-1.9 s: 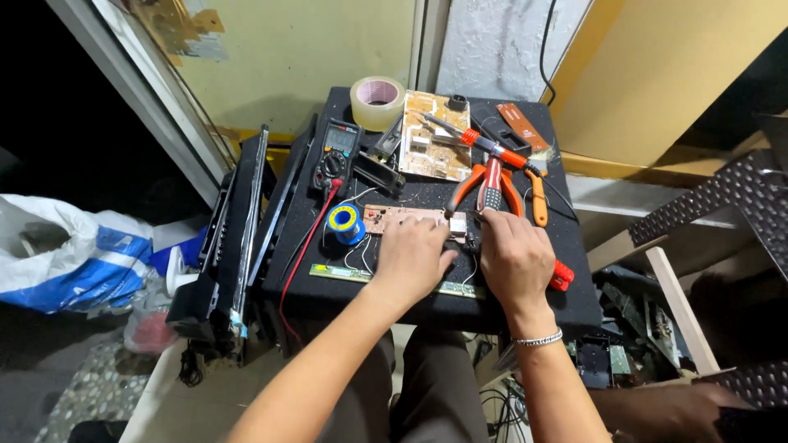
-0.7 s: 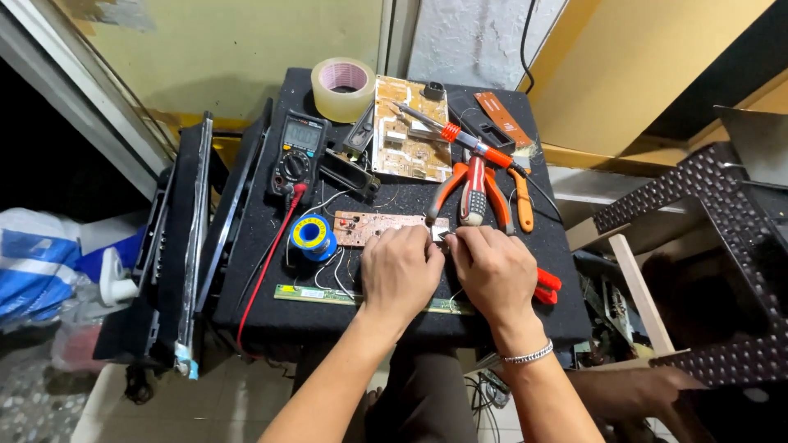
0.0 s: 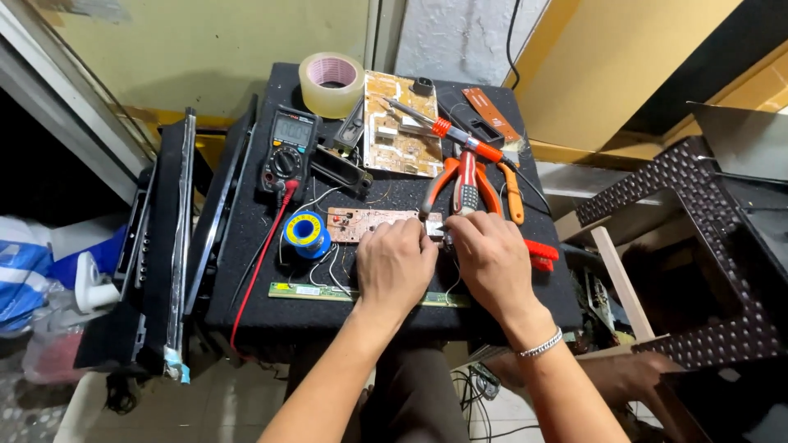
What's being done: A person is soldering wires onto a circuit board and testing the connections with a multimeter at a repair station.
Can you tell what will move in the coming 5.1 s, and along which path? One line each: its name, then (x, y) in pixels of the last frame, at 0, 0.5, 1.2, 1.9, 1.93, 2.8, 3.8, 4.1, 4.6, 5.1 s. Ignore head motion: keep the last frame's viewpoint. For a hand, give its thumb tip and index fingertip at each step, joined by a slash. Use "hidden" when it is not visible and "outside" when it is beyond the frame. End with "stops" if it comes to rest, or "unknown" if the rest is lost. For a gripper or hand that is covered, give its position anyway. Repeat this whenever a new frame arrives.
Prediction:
right hand: (452, 227)/(450, 226) (447, 224)/(451, 227) (459, 228)/(465, 233) (457, 237)/(459, 240) (450, 235)/(454, 236) stops

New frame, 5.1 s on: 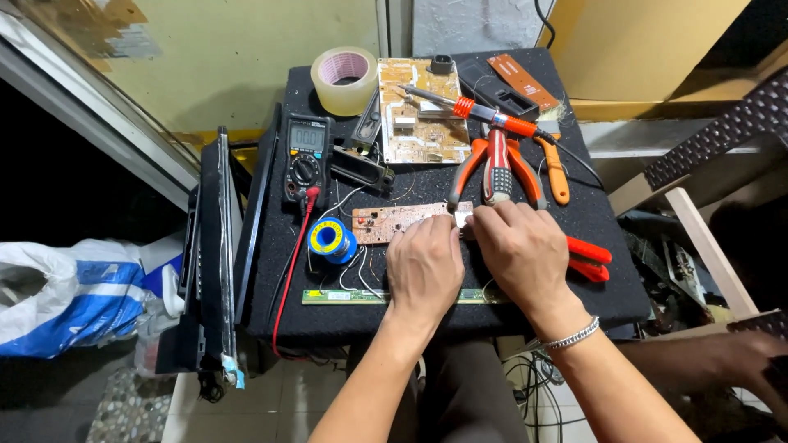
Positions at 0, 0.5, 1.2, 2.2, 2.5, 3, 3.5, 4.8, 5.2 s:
blue solder wire spool: (331, 240) (331, 240) (331, 240) (331, 240) (331, 240) (331, 240) (331, 240) (387, 298) (470, 323)
orange soldering iron: (473, 110) (473, 110) (473, 110) (473, 110) (473, 110) (473, 110) (473, 110) (653, 132) (539, 262)
left hand: (449, 227)/(453, 232) (450, 226)/(453, 231) (448, 226)/(452, 230) (448, 225)/(452, 228) (447, 226)/(451, 228) (451, 227)/(450, 224) (407, 228)/(424, 210) (400, 296)/(371, 274) (507, 335)/(456, 299)
right hand: (474, 215)/(479, 221) (474, 215)/(479, 220) (474, 214)/(478, 222) (473, 213)/(477, 221) (472, 213)/(477, 220) (504, 198)/(509, 192) (558, 156)/(535, 158) (722, 171)/(692, 153) (529, 353)/(557, 307)

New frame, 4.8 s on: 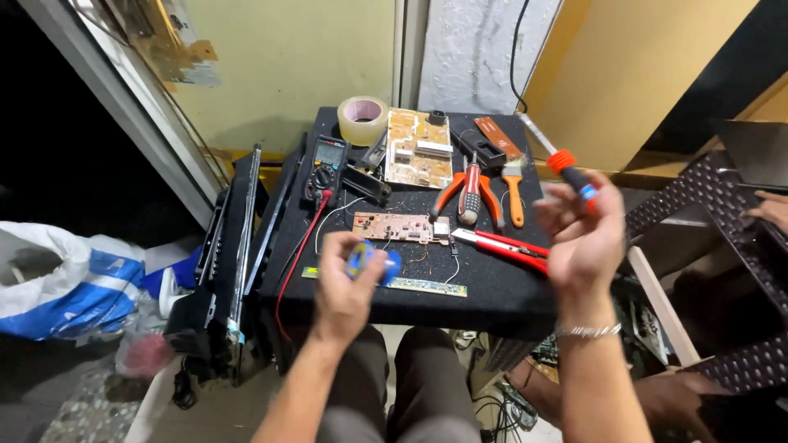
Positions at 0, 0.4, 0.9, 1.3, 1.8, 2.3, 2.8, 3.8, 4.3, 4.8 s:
blue solder wire spool: (373, 263) (432, 287) (455, 330) (406, 242) (417, 208) (423, 230) stops
orange soldering iron: (566, 169) (485, 248) (500, 255) (529, 229) (530, 251) (517, 247) stops
left hand: (383, 257)/(364, 244) (456, 294)/(423, 266) (455, 340)/(452, 318) (421, 232)/(420, 225) (427, 204)/(430, 202) (427, 228)/(421, 215) stops
right hand: (600, 192)/(584, 181) (467, 297)/(486, 262) (489, 285)/(502, 270) (561, 248)/(549, 229) (571, 256)/(555, 262) (562, 253)/(545, 262) stops

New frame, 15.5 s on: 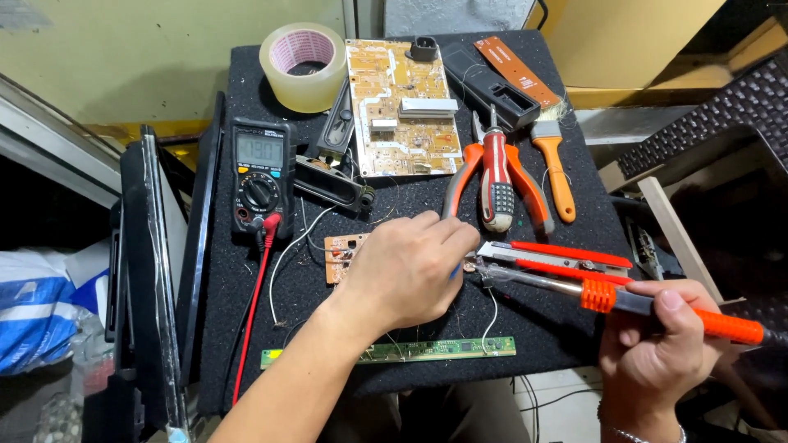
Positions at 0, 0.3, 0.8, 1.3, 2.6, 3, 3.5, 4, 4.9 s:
blue solder wire spool: (454, 271) (453, 271) (454, 269) (454, 269) (443, 254) hidden hidden hidden (262, 280)
orange soldering iron: (607, 298) (607, 296) (608, 296) (607, 296) (612, 290) (536, 263) (598, 287) (579, 275) (625, 286)
left hand: (451, 265)/(458, 252) (452, 266)/(458, 252) (452, 266)/(458, 252) (452, 266)/(457, 253) (460, 244)/(463, 231) (397, 149)/(394, 129) unknown
right hand: (667, 295)/(634, 299) (667, 295)/(635, 297) (667, 295)/(636, 297) (667, 294)/(633, 296) (667, 294)/(639, 293) (577, 260)/(571, 273) (638, 276)/(619, 283) (617, 270)/(610, 288) (686, 284)/(660, 292)

